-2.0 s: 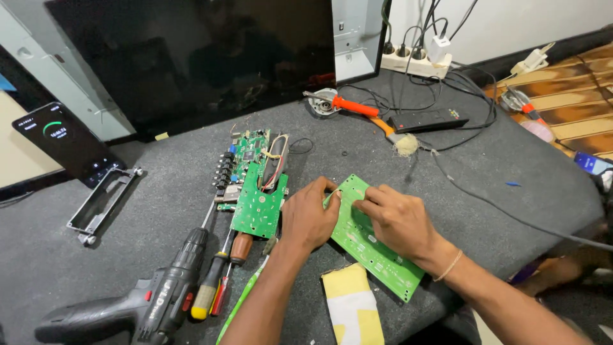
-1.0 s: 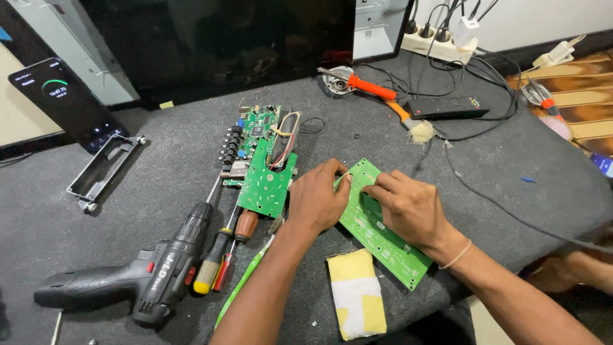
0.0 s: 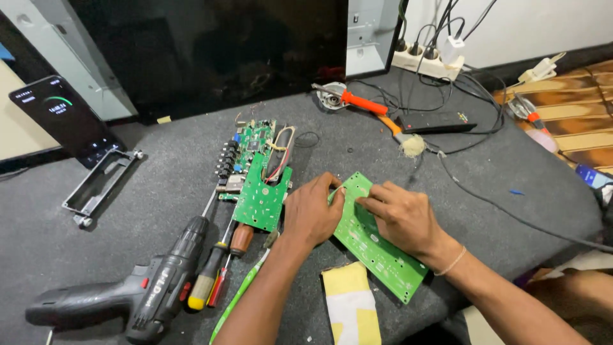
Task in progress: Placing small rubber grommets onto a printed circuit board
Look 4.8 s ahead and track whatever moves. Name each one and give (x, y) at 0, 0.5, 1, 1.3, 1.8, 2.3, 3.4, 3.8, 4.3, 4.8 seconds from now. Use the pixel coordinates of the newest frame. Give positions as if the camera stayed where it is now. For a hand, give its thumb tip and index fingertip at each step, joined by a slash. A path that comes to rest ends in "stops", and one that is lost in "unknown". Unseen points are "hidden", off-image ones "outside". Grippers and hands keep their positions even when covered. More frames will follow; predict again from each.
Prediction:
light green circuit board: (378, 241) (378, 239) (379, 239) (382, 236) (387, 235) (385, 229) (386, 230) (395, 224) (393, 229) (389, 232)
small blade with yellow taped handle: hidden hidden hidden hidden hidden hidden (388, 172) (379, 183) (350, 196) (342, 187)
left hand: (341, 192)/(338, 189) (341, 191)/(337, 188) (341, 192)/(338, 188) (342, 190)/(339, 188) (343, 190)/(341, 187) (341, 189)/(340, 185) (341, 186)/(335, 173) (357, 180)/(349, 161) (366, 197)/(348, 175) (337, 193)/(340, 187)
right hand: (368, 204)/(365, 210) (371, 201)/(367, 206) (372, 201)/(369, 203) (367, 191)/(367, 194) (355, 168)/(352, 167) (367, 192)/(364, 193) (373, 160)/(370, 156) (370, 160)/(368, 152) (359, 173)/(361, 171) (362, 163)/(362, 160)

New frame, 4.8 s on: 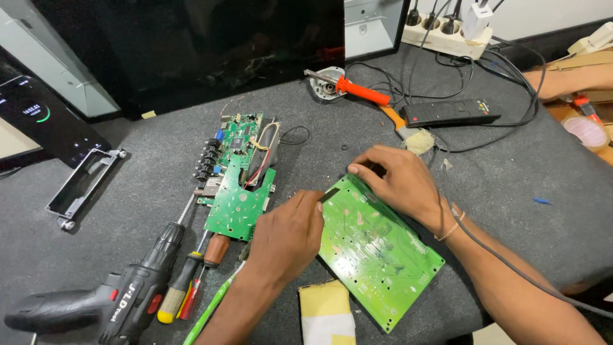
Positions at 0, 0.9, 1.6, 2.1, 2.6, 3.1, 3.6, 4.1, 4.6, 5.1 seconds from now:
light green circuit board: (378, 249) (376, 232) stops
small blade with yellow taped handle: (325, 197) (314, 205) (322, 209) (336, 203) (333, 200) hidden hidden hidden hidden hidden
left hand: (318, 205)/(324, 197) (320, 207)/(324, 202) (329, 212)/(325, 205) (317, 212)/(333, 201) (319, 207)/(331, 205) (324, 219)/(333, 202) (323, 212)/(330, 206) (325, 220)/(328, 211) (324, 219)/(327, 214) (323, 211)/(330, 209)
right hand: (352, 167)/(353, 164) (349, 183)/(344, 163) (341, 196)/(335, 171) (345, 190)/(340, 165) (338, 196)/(337, 166) (341, 191)/(332, 169) (339, 190)/(331, 164) stops

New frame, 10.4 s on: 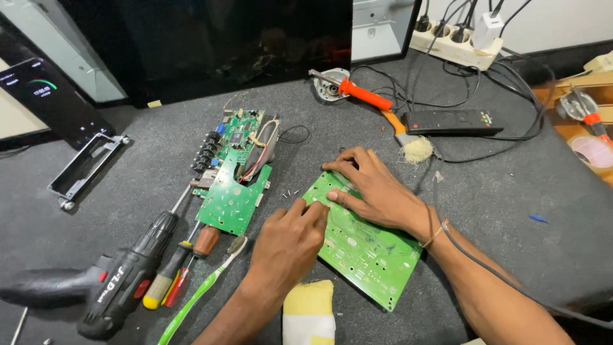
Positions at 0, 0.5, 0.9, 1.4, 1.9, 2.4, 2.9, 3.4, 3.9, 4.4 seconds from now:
left hand: (313, 223)/(318, 220) (323, 222)/(322, 214) (326, 219)/(323, 215) (326, 218)/(323, 214) (319, 225)/(327, 209) (314, 220)/(320, 211) (317, 220)/(320, 213) (323, 218)/(321, 214) (319, 227)/(321, 214) (317, 225)/(321, 212)

